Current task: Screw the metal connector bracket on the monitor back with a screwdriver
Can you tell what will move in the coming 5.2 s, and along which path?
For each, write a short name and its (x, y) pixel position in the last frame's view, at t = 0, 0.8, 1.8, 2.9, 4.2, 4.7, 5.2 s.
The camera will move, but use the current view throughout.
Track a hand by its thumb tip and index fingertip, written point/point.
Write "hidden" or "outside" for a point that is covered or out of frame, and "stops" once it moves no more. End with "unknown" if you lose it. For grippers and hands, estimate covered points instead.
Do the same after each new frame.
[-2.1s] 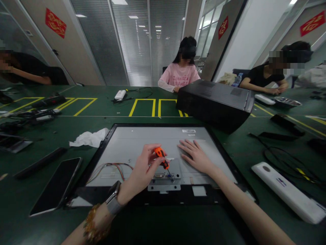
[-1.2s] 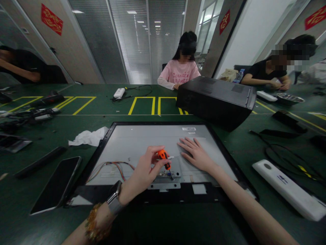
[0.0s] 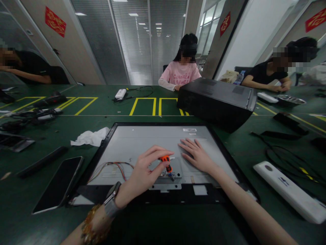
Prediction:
orange and black screwdriver: (167, 163) (164, 167) (157, 165) (155, 164) (135, 138) (133, 143) (131, 144)
left hand: (168, 161)/(175, 156) (172, 168)/(175, 165) (159, 159)/(158, 161) (156, 159)/(156, 164) (133, 138)/(134, 139) (131, 146)/(133, 143) (140, 144)/(141, 134)

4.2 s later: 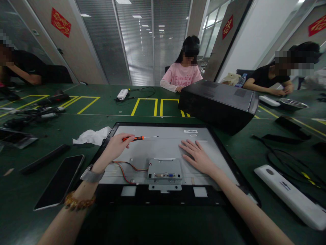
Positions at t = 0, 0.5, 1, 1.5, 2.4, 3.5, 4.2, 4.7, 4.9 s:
orange and black screwdriver: (137, 138) (134, 143) (132, 144) stops
left hand: (134, 137)/(135, 139) (132, 145)/(134, 143) (142, 144)/(142, 135) (154, 179)/(156, 157) (151, 183)/(155, 156) (151, 181)/(157, 159) stops
right hand: (184, 156)/(179, 146) (183, 156)/(179, 146) (185, 155)/(179, 145) (178, 179)/(174, 156) (179, 180)/(172, 158) stops

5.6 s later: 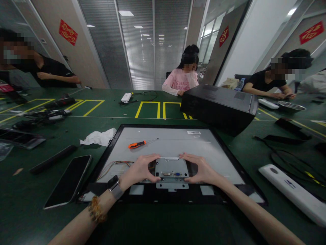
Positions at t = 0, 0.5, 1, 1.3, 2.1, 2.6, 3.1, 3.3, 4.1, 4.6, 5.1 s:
metal connector bracket: (172, 173) (172, 173) (172, 167) (172, 163) (171, 159) (171, 159) (170, 159) (171, 159) (173, 170) (173, 173) (172, 173)
left hand: (158, 179)/(162, 159) (158, 179)/(162, 158) (159, 172)/(162, 152) (159, 166)/(162, 150) (159, 162)/(163, 150) (159, 162)/(162, 150) (159, 162)/(163, 150) (159, 162)/(163, 150) (161, 179)/(164, 161) (160, 181)/(165, 160) (159, 180)/(166, 163)
right hand: (186, 180)/(178, 159) (183, 180)/(178, 158) (182, 173)/(178, 154) (182, 168)/(179, 149) (180, 163)/(177, 146) (181, 163)/(178, 146) (181, 163)/(178, 146) (182, 163)/(178, 147) (187, 176)/(186, 162) (188, 181)/(181, 160) (188, 180)/(182, 160)

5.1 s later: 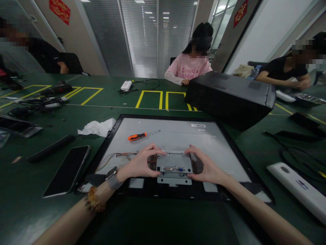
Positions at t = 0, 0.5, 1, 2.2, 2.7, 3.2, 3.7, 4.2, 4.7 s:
orange and black screwdriver: (139, 136) (139, 136) (139, 136) (171, 165) (204, 154) (204, 142) (205, 143) (204, 143) (205, 146)
left hand: (160, 174)/(168, 157) (158, 174)/(168, 158) (158, 174)/(168, 157) (167, 173)/(173, 166) (163, 175)/(165, 178) (163, 174)/(163, 177) (161, 174)/(161, 178) (162, 175)/(162, 179) (162, 172)/(163, 175)
right hand: (190, 175)/(185, 155) (189, 174)/(184, 155) (188, 175)/(183, 155) (188, 169)/(185, 158) (197, 153)/(195, 148) (201, 144)/(203, 141) (200, 144)/(202, 141) (200, 144)/(202, 140) (198, 148)/(202, 144)

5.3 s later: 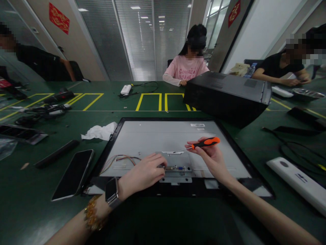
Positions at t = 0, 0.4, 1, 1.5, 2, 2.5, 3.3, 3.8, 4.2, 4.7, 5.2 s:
orange and black screwdriver: (203, 143) (202, 143) (203, 142) (202, 140) (201, 140) (201, 141) (200, 142) (201, 141) (202, 141) (197, 134) (184, 144)
left hand: (163, 173)/(162, 177) (164, 173)/(162, 178) (167, 172)/(167, 174) (181, 175)/(180, 177) (184, 173)/(178, 176) (186, 174)/(181, 176) (186, 175)/(180, 178) (183, 175)/(179, 177) (181, 164)/(178, 164) (157, 141)/(160, 136) (157, 141)/(160, 136)
right hand: (197, 147)/(200, 142) (197, 146)/(199, 141) (199, 144)/(201, 139) (200, 141)/(201, 138) (199, 142)/(200, 138) (199, 143)/(200, 139) (198, 143)/(199, 139) (198, 143)/(199, 139) (203, 142)/(201, 138) (196, 135)/(204, 124) (185, 146)/(189, 132)

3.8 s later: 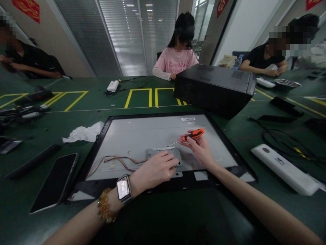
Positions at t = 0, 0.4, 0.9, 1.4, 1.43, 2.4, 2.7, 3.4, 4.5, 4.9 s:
orange and black screwdriver: (190, 135) (191, 135) (186, 128) (171, 140) (170, 141) (164, 152) stops
left hand: (173, 170)/(170, 173) (171, 159)/(168, 160) (148, 139)/(150, 133) stops
right hand: (188, 137)/(189, 133) (192, 136)/(190, 132) (184, 130)/(192, 118) (172, 142)/(176, 127) (171, 144)/(175, 129) (167, 155)/(164, 141) (166, 159)/(162, 145) (169, 154)/(160, 141) (171, 150)/(163, 142) (173, 147)/(161, 139)

